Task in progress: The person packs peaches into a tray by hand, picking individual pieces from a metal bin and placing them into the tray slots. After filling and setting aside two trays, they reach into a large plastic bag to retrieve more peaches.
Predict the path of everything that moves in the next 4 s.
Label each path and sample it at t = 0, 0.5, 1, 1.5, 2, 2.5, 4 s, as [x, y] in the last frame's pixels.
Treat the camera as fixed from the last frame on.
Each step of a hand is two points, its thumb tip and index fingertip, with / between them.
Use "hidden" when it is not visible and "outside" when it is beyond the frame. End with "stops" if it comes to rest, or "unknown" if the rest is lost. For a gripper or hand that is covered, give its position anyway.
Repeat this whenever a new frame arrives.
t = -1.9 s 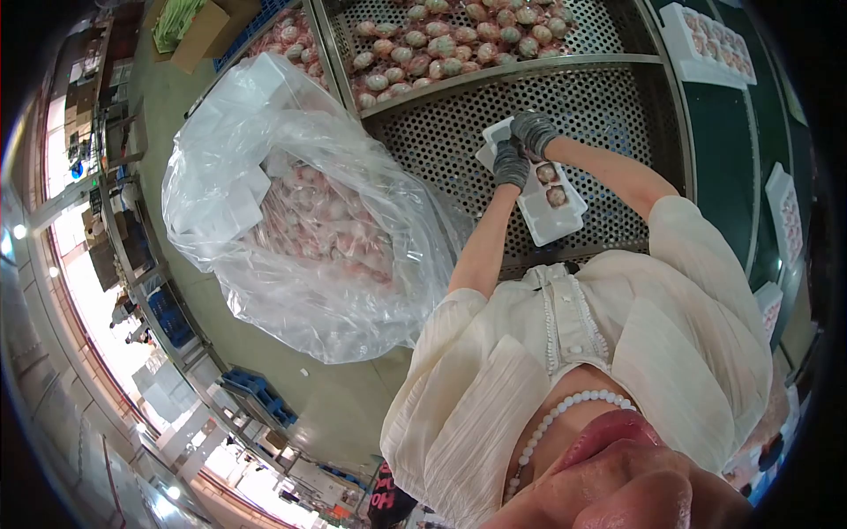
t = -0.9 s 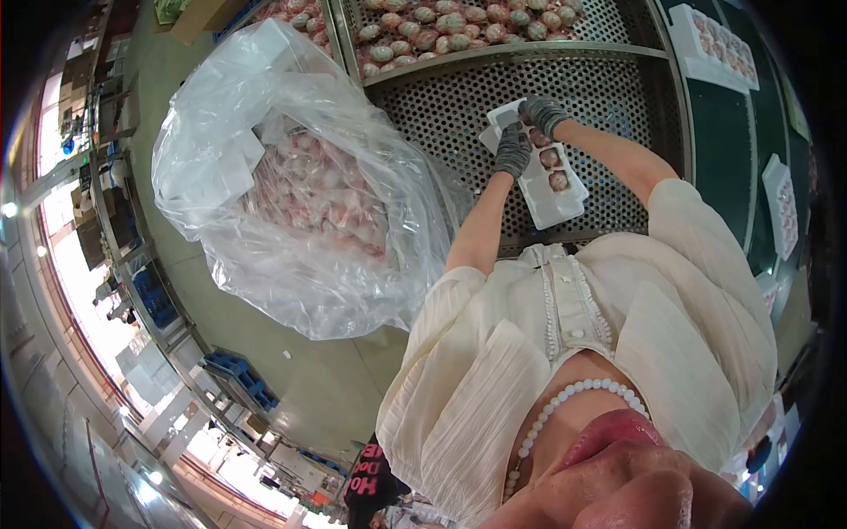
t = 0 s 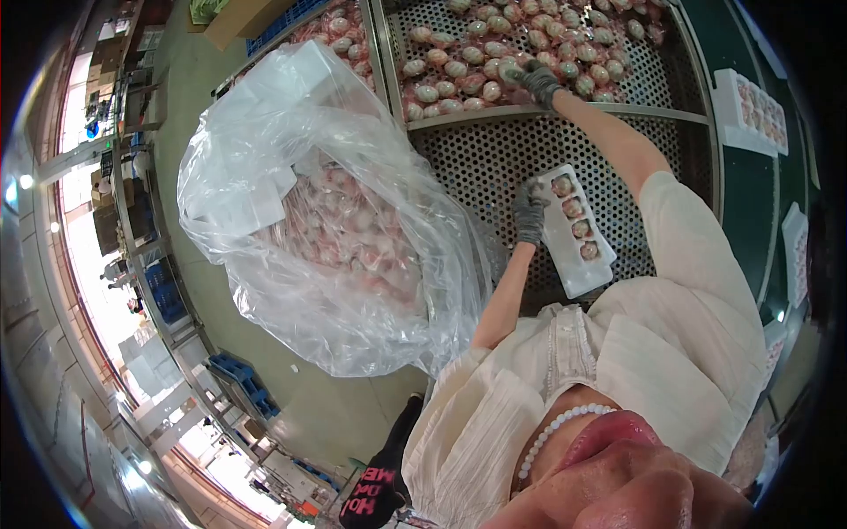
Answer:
plastic-wrapped peach: [511, 71] [553, 182] [543, 185] [544, 196] [542, 194] hidden [550, 201]
left hand: [535, 192]/[535, 180] [541, 199]/[542, 192] [533, 199]/[528, 194] [536, 214]/[530, 194] [534, 200]/[536, 196] [545, 212]/[540, 201] [549, 208]/[544, 203]
right hand: [515, 80]/[522, 67] [564, 192]/[557, 170] [538, 195]/[543, 168] [541, 204]/[545, 191] [542, 201]/[549, 197] [545, 211]/[546, 200] [562, 104]/[548, 100]

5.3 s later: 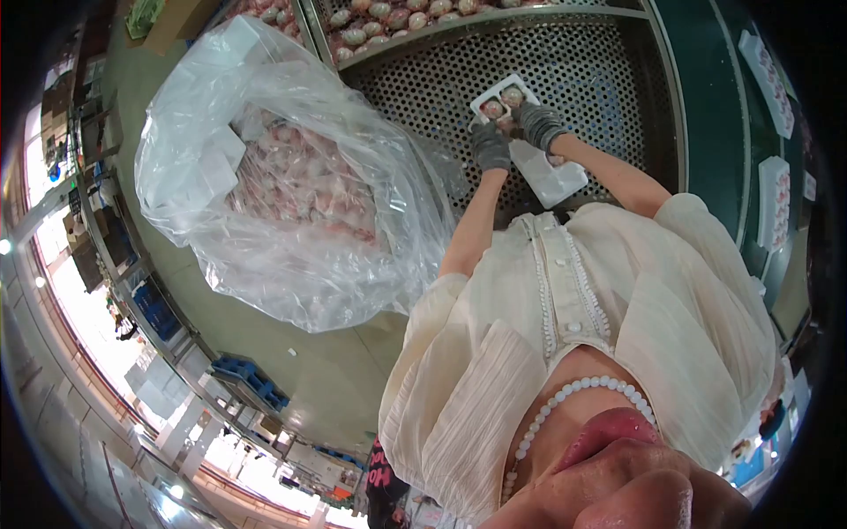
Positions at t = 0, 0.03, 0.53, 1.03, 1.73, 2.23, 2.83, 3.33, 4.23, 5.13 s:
plastic-wrapped peach: hidden hidden hidden hidden outside [531, 43] [551, 180] [545, 168] [526, 151] [525, 138]
left hand: [497, 131]/[494, 125] [498, 131]/[496, 126] [505, 132]/[500, 126] [502, 129]/[481, 124] [508, 137]/[482, 126] [510, 108]/[501, 99] [549, 180]/[537, 155] [525, 163]/[525, 161] [519, 169]/[516, 160] [521, 153]/[506, 151]
right hand: [518, 133]/[517, 117] [516, 133]/[519, 119] [518, 126]/[520, 124] [518, 85]/[519, 80] outside [534, 39]/[533, 43] [542, 172]/[545, 173] [548, 171]/[545, 157] [523, 159]/[526, 141] [531, 153]/[530, 147]

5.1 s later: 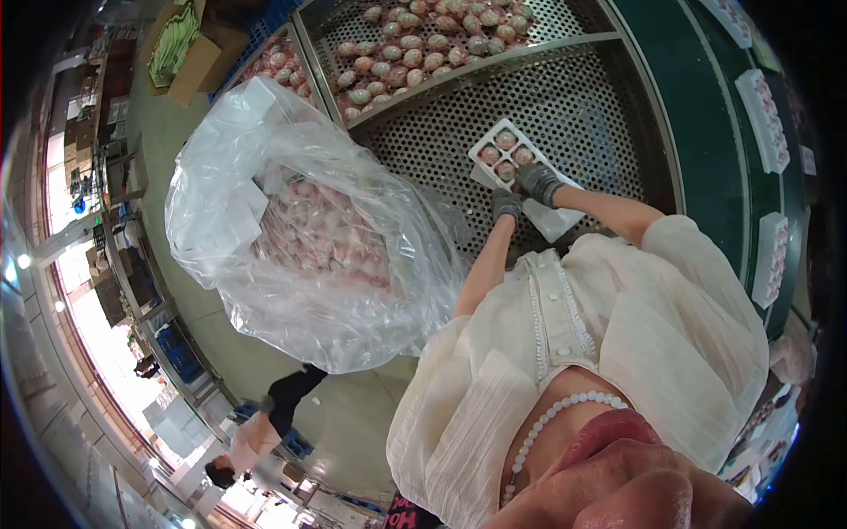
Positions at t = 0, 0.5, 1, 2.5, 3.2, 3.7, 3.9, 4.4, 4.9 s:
white foam slotted tray: [527, 173] [525, 177] [523, 173] [529, 170] [530, 178] [515, 155] stops
plastic-wrapped peach: hidden [474, 42] [484, 21] hidden [526, 181] stops
plastic-wrapped peach: hidden hidden hidden hidden [504, 31] [509, 18] [535, 60] [563, 183] [558, 184]
left hand: [519, 194]/[507, 193] [526, 190]/[507, 185] [520, 191]/[505, 188] [533, 202]/[529, 201] [534, 198]/[518, 190] [521, 183]/[500, 164] [516, 163]/[496, 147] [546, 192]/[543, 184] [550, 197]/[544, 186]
right hand: [526, 192]/[525, 186] [472, 45]/[470, 38] [482, 22]/[484, 15] [539, 197]/[540, 193] [506, 39]/[498, 27] [511, 20]/[512, 19] [541, 57]/[529, 58] [562, 193]/[567, 172] [556, 189]/[557, 180]

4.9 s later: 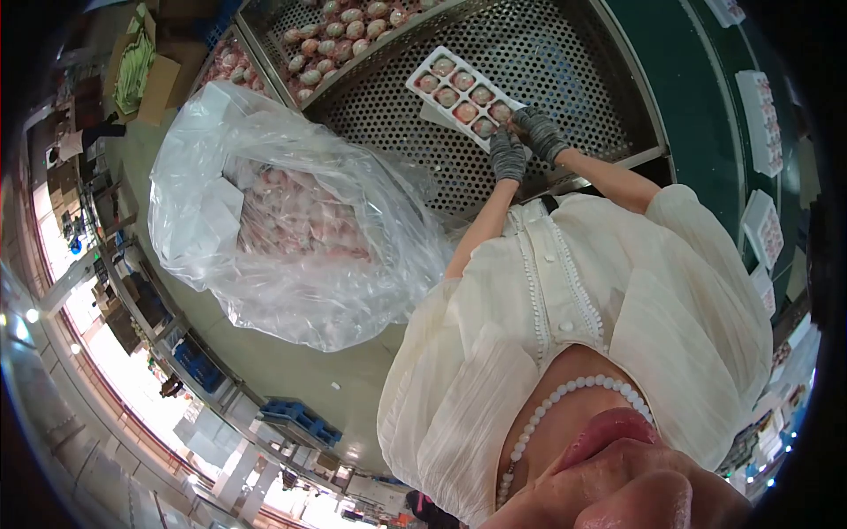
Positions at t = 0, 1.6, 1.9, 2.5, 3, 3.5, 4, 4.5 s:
plastic-wrapped peach: hidden hidden outside [498, 91] [505, 136] [500, 143] [499, 144] hidden
left hand: [511, 138]/[504, 127] [519, 117]/[507, 110] [516, 117]/[505, 112] [471, 96]/[468, 89] [499, 153]/[493, 140] [501, 162]/[490, 149] [501, 164]/[489, 147] [496, 156]/[491, 148]
right hand: [516, 128]/[515, 119] outside outside [496, 66]/[493, 88] [503, 147]/[505, 127] [501, 147]/[502, 132] stops

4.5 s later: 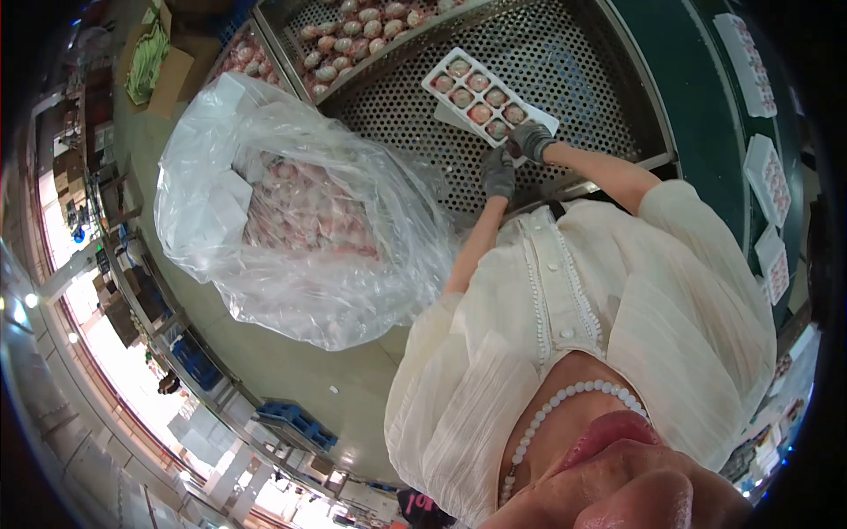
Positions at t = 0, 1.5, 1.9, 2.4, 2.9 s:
white foam slotted tray: [487, 106] [659, 40] [691, 44] [695, 48] [692, 23]
white foam lid: [454, 118] [667, 50] [688, 90] [684, 99] [667, 57]
left hand: [509, 157]/[504, 150] [659, 78]/[644, 65] [676, 86]/[665, 73] [426, 134]/[425, 135] [253, 242]/[259, 234]
right hand: [516, 144]/[518, 137] [688, 91]/[686, 88] [708, 97]/[706, 93] [706, 85]/[703, 88] [675, 42]/[666, 40]

